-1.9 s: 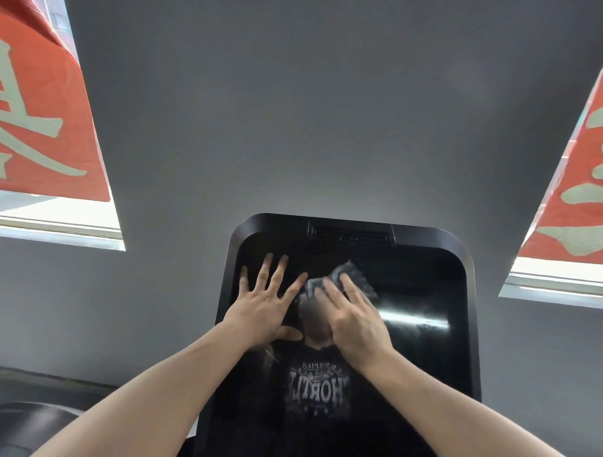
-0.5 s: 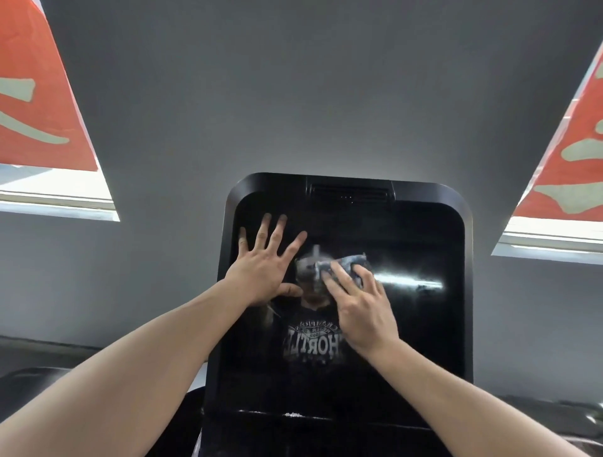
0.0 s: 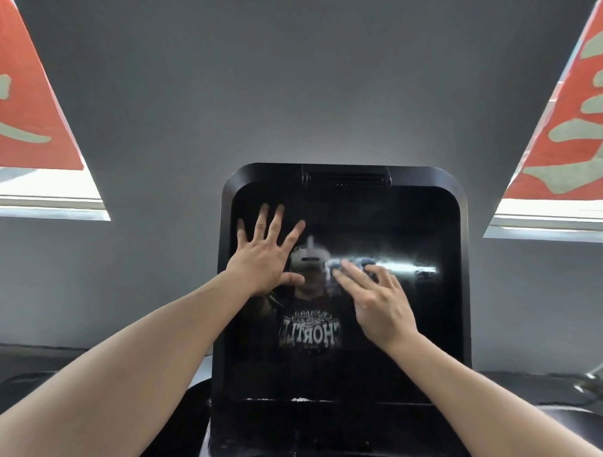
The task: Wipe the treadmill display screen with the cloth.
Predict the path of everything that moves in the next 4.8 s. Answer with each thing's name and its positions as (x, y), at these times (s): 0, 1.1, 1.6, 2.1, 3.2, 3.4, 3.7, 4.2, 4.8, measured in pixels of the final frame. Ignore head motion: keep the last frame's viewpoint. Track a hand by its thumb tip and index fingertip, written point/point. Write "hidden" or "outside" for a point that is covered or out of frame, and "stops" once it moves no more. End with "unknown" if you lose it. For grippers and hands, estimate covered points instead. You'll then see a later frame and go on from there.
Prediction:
blue striped cleaning cloth: (347, 269) (325, 340) (336, 337) (321, 376) (336, 397) (320, 404) (313, 404) (320, 408) (342, 307)
left hand: (305, 278)/(299, 219) (306, 278)/(301, 218) (306, 278)/(300, 219) (305, 279)/(299, 219) (305, 278)/(298, 219) (305, 277)/(297, 219) (304, 278)/(297, 219) (304, 277)/(297, 219) (345, 318)/(339, 305)
right hand: (360, 295)/(340, 269) (337, 364)/(316, 343) (349, 354)/(330, 336) (339, 398)/(315, 382) (352, 420)/(327, 401) (335, 431)/(314, 410) (326, 417)/(308, 407) (348, 415)/(315, 398) (339, 301)/(339, 294)

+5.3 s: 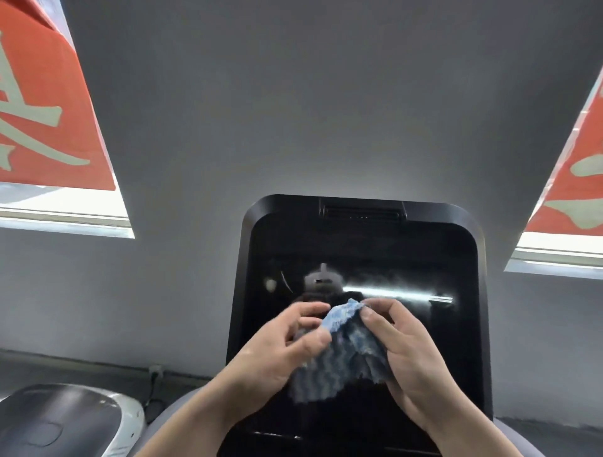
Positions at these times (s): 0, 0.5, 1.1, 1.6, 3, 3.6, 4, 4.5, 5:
blue striped cleaning cloth: (341, 351) (327, 346) (339, 345) (330, 326) (324, 328) (325, 251) (322, 255) (325, 256) (323, 251)
left hand: (329, 333)/(331, 311) (297, 290)/(302, 314) (267, 284)/(289, 288) (278, 309)/(288, 297) (314, 304)/(308, 270) (331, 270)/(328, 242) (329, 278)/(329, 250) (335, 285)/(332, 253) (334, 278)/(331, 245)
right hand: (364, 311)/(357, 309) (340, 323)/(340, 341) (352, 276)/(339, 287) (368, 325)/(371, 270) (346, 308)/(340, 299) (363, 243)/(365, 245) (374, 270)/(370, 245) stops

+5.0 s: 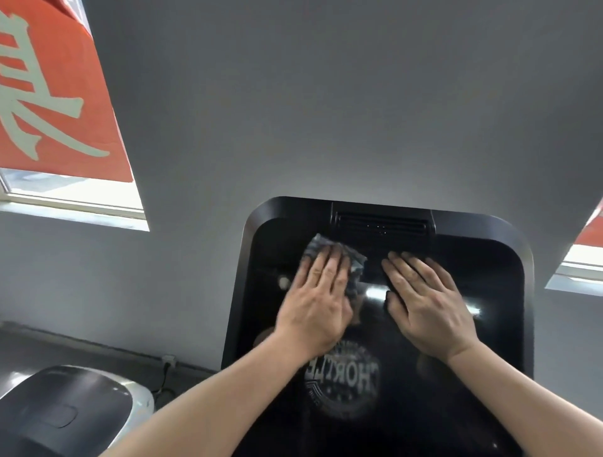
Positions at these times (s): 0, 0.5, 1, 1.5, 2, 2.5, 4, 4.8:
blue striped cleaning cloth: (333, 264) (317, 262) (310, 278) (295, 279) (308, 291) (310, 303) (287, 305) (307, 300)
left hand: (344, 297)/(343, 258) (324, 293)/(319, 253) (319, 312)/(311, 271) (319, 308)/(304, 270) (322, 323)/(315, 282) (332, 340)/(318, 298) (300, 335)/(295, 298) (315, 338)/(322, 301)
right hand: (393, 292)/(391, 259) (394, 292)/(392, 259) (392, 293)/(389, 260) (358, 229)/(363, 199) (355, 235)/(368, 202) (355, 235)/(368, 201) (358, 238)/(372, 206) (359, 243)/(370, 206)

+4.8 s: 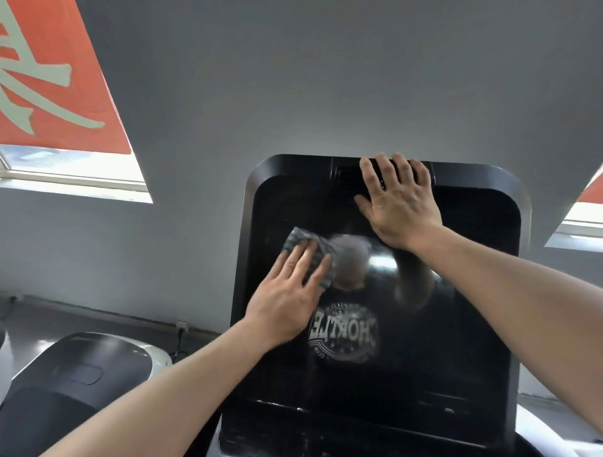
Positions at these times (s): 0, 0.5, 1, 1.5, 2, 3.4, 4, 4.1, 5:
blue striped cleaning cloth: (309, 253) (282, 231) (297, 298) (281, 328) (282, 315) (284, 344) (274, 366) (273, 367) (299, 394)
left hand: (318, 288)/(323, 254) (303, 254)/(290, 224) (317, 339)/(305, 299) (303, 368)/(287, 325) (309, 357)/(287, 312) (290, 387)/(289, 345) (285, 412)/(277, 369) (274, 410)/(270, 368) (299, 415)/(290, 392)
right hand: (359, 197)/(370, 160) (360, 198)/(371, 161) (359, 197)/(369, 160) (359, 197)/(370, 160) (359, 197)/(370, 160) (360, 198)/(371, 161) (363, 200)/(371, 161) (362, 200)/(370, 161) (316, 422)/(326, 412)

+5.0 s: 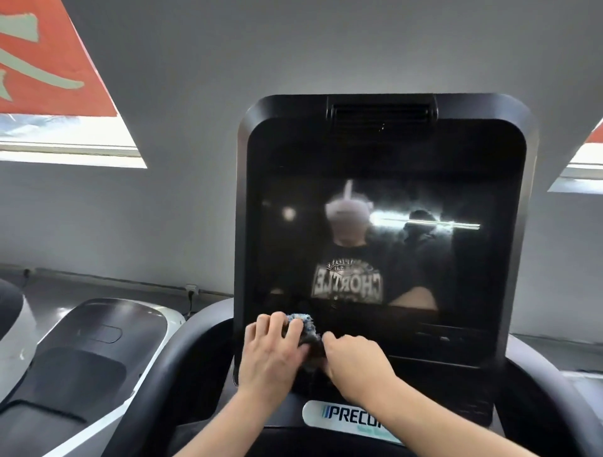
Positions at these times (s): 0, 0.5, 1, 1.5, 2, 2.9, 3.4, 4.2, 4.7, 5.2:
blue striped cleaning cloth: (303, 332) (292, 332) (288, 331) (292, 330) (300, 336) (280, 334) (276, 330) (301, 337) (281, 332) (273, 343)
left hand: (305, 350)/(295, 330) (277, 349)/(293, 330) (231, 290)/(231, 262) (234, 294)/(230, 264) (235, 301)/(233, 270) (231, 332)/(240, 277) (236, 334)/(239, 279) (239, 333)/(240, 280) (238, 336)/(240, 279) (227, 336)/(242, 279)
right hand: (320, 353)/(329, 345) (286, 351)/(285, 327) (286, 361)/(273, 333) (308, 377)/(290, 355) (319, 379)/(304, 358) (293, 380)/(283, 359) (278, 378)/(265, 351) (319, 384)/(307, 364) (287, 377)/(273, 358) (271, 390)/(264, 370)

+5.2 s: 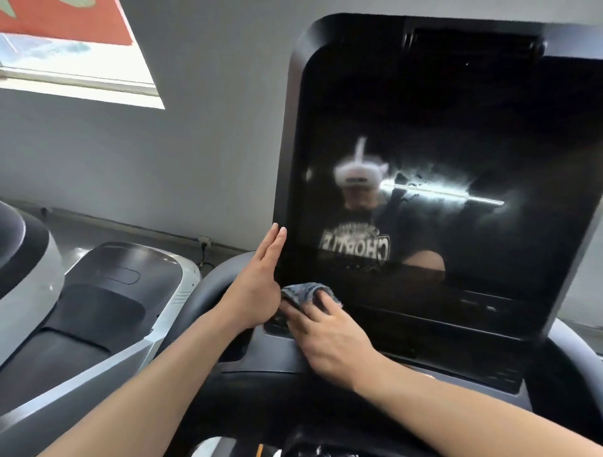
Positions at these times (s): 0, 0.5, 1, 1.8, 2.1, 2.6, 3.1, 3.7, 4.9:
blue striped cleaning cloth: (308, 296) (307, 338) (351, 337) (472, 365) (379, 338) (342, 327) (480, 363) (550, 367) outside
left hand: (264, 285)/(282, 229) (267, 352)/(287, 326) (302, 379)/(330, 345) (387, 380)/(416, 358) (333, 375)/(347, 370) (305, 362)/(325, 347) (393, 356)/(415, 344) (480, 347)/(502, 337) (507, 347)/(529, 339)
right hand: (306, 340)/(297, 321) (308, 378)/(310, 349) (346, 370)/(346, 346) (453, 392)/(454, 374) (357, 371)/(353, 349) (323, 369)/(316, 352) (465, 395)/(453, 368) (545, 364)/(552, 355) outside

